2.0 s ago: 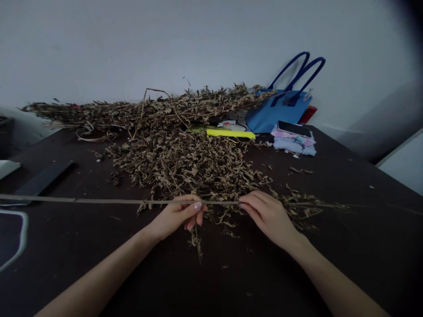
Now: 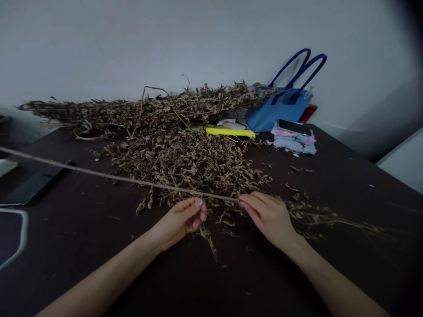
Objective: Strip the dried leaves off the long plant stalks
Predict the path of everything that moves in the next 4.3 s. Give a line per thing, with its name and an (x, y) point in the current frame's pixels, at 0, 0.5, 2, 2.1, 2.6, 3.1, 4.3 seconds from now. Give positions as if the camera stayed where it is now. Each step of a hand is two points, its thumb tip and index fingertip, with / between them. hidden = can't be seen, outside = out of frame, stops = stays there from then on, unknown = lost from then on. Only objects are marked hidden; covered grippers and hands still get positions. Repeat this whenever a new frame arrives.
long dried plant stalk: (192, 192) (192, 187) (195, 176) (194, 175) (202, 165) (201, 164) (189, 196)
left hand: (204, 200)/(204, 213) (213, 215)/(215, 222) (213, 215)/(213, 228) (211, 213)/(212, 226) (211, 213)/(214, 226) (206, 204)/(213, 219) (196, 193)/(202, 194)
right hand: (244, 203)/(238, 200) (247, 200)/(242, 198) (256, 196)/(251, 192) (256, 196)/(252, 192) (267, 190)/(262, 187) (266, 191)/(260, 187) (252, 202)/(245, 193)

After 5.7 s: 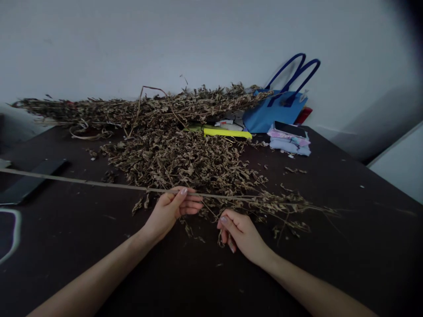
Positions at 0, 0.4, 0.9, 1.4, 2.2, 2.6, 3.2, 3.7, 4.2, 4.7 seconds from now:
long dried plant stalk: (178, 192) (179, 196) (180, 200) (179, 196) (179, 192) (179, 192) (180, 190) (189, 207) stops
left hand: (189, 189)/(195, 193) (210, 216)/(210, 213) (211, 218)/(207, 225) (206, 210)/(204, 218) (204, 207)/(199, 213) (201, 204)/(198, 210) (205, 209)/(202, 215) (213, 222)/(215, 215) (204, 209)/(205, 213) (205, 210)/(206, 211)
right hand: (221, 217)/(220, 230) (216, 224)/(216, 237) (219, 220)/(218, 236) (216, 230)/(210, 229) (218, 245)/(214, 245) (220, 242)/(226, 251) (227, 214)/(219, 212) (233, 214)/(227, 206) (229, 216)/(225, 202) (220, 228)/(219, 244)

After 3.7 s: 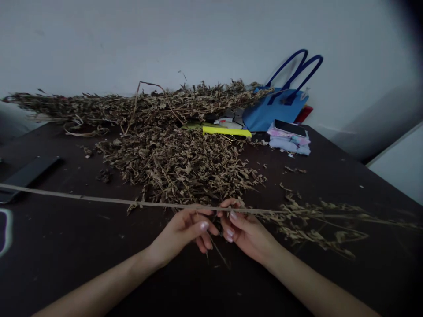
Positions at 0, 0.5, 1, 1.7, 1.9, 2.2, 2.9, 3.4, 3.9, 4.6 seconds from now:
long dried plant stalk: (185, 207) (186, 209) (185, 209) (186, 221) (186, 222) (184, 225) (187, 222) (186, 219) (173, 208) (166, 199)
left hand: (210, 223)/(212, 216) (201, 209)/(202, 213) (202, 211)/(203, 212) (210, 224)/(211, 224) (209, 225)/(211, 226) (210, 227)/(212, 229) (209, 224)/(210, 228) (206, 220)/(207, 223) (197, 209)/(199, 212) (185, 196)/(185, 204)
right hand: (231, 215)/(225, 206) (226, 217)/(223, 202) (217, 230)/(216, 246) (231, 230)/(220, 216) (229, 229)/(225, 228) (230, 227)/(231, 234) (250, 196)/(243, 199) (251, 193)/(244, 190) (241, 212)/(230, 205) (241, 210)/(235, 199)

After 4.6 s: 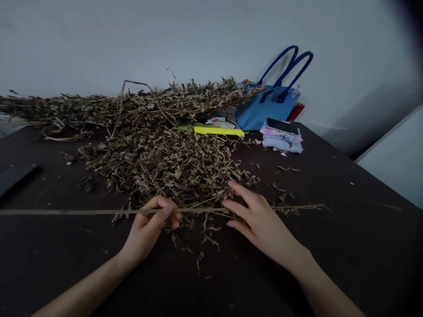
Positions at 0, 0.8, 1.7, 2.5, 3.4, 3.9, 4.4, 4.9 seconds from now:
long dried plant stalk: (149, 211) (157, 221) (158, 224) (154, 224) (154, 226) (157, 224) stops
left hand: (171, 207)/(171, 215) (183, 217)/(186, 214) (186, 221)/(187, 221) (184, 221)/(184, 221) (185, 224)/(186, 224) (186, 223)/(187, 224) stops
right hand: (231, 218)/(225, 205) (220, 227)/(213, 217) (223, 230)/(209, 222) (238, 198)/(230, 192) (205, 215)/(203, 215) (217, 206)/(215, 210) (225, 200)/(223, 204) (239, 191)/(235, 197)

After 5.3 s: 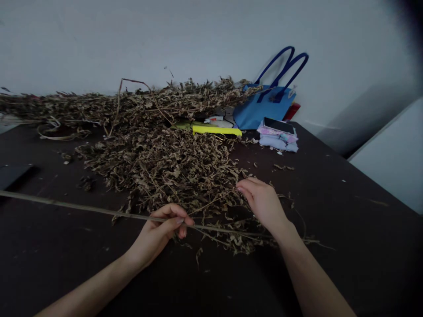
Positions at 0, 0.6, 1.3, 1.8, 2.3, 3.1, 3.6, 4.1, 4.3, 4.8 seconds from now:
long dried plant stalk: (159, 219) (157, 221) (156, 220) (158, 221) (158, 222) (157, 222) (158, 226) (149, 212) (140, 202) (137, 197)
left hand: (183, 217)/(184, 219) (186, 221)/(187, 221) (183, 221)/(183, 221) (184, 222)/(185, 222) (186, 223)/(187, 223) (183, 221)/(184, 220) (185, 225)/(186, 225) (174, 210)/(173, 209) (165, 198)/(164, 195) (172, 203)/(172, 187)
right hand: (240, 187)/(236, 192) (247, 183)/(241, 187) (255, 184)/(242, 184) (223, 200)/(228, 211) (229, 192)/(230, 201) (210, 219)/(203, 215) (219, 205)/(217, 214) (238, 201)/(231, 200) (232, 213)/(226, 202) (228, 203)/(223, 202)

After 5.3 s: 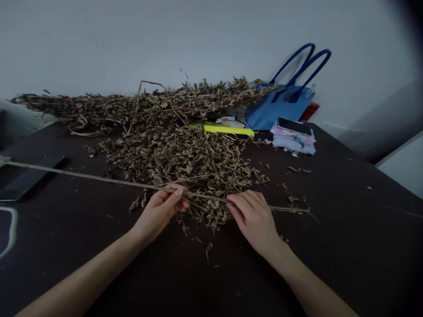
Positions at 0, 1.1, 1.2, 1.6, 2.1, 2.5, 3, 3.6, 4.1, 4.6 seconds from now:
long dried plant stalk: (153, 188) (159, 188) (159, 188) (162, 191) (160, 191) (159, 190) (160, 195) (171, 208) (169, 207) (166, 205)
left hand: (183, 192)/(185, 192) (181, 192)/(186, 192) (182, 194)/(186, 194) (185, 195)/(192, 203) (184, 194)/(188, 196) (186, 194)/(188, 196) (191, 200)/(192, 200) (204, 217)/(210, 225) (206, 216)/(209, 221) (201, 213)/(206, 216)
right hand: (233, 204)/(227, 201) (260, 193)/(256, 193) (257, 198)/(255, 204) (246, 202)/(246, 206) (247, 202)/(248, 204) (252, 210)/(246, 207) (241, 214)/(233, 212) (223, 221)/(211, 213) (219, 216)/(215, 221) (220, 204)/(210, 206)

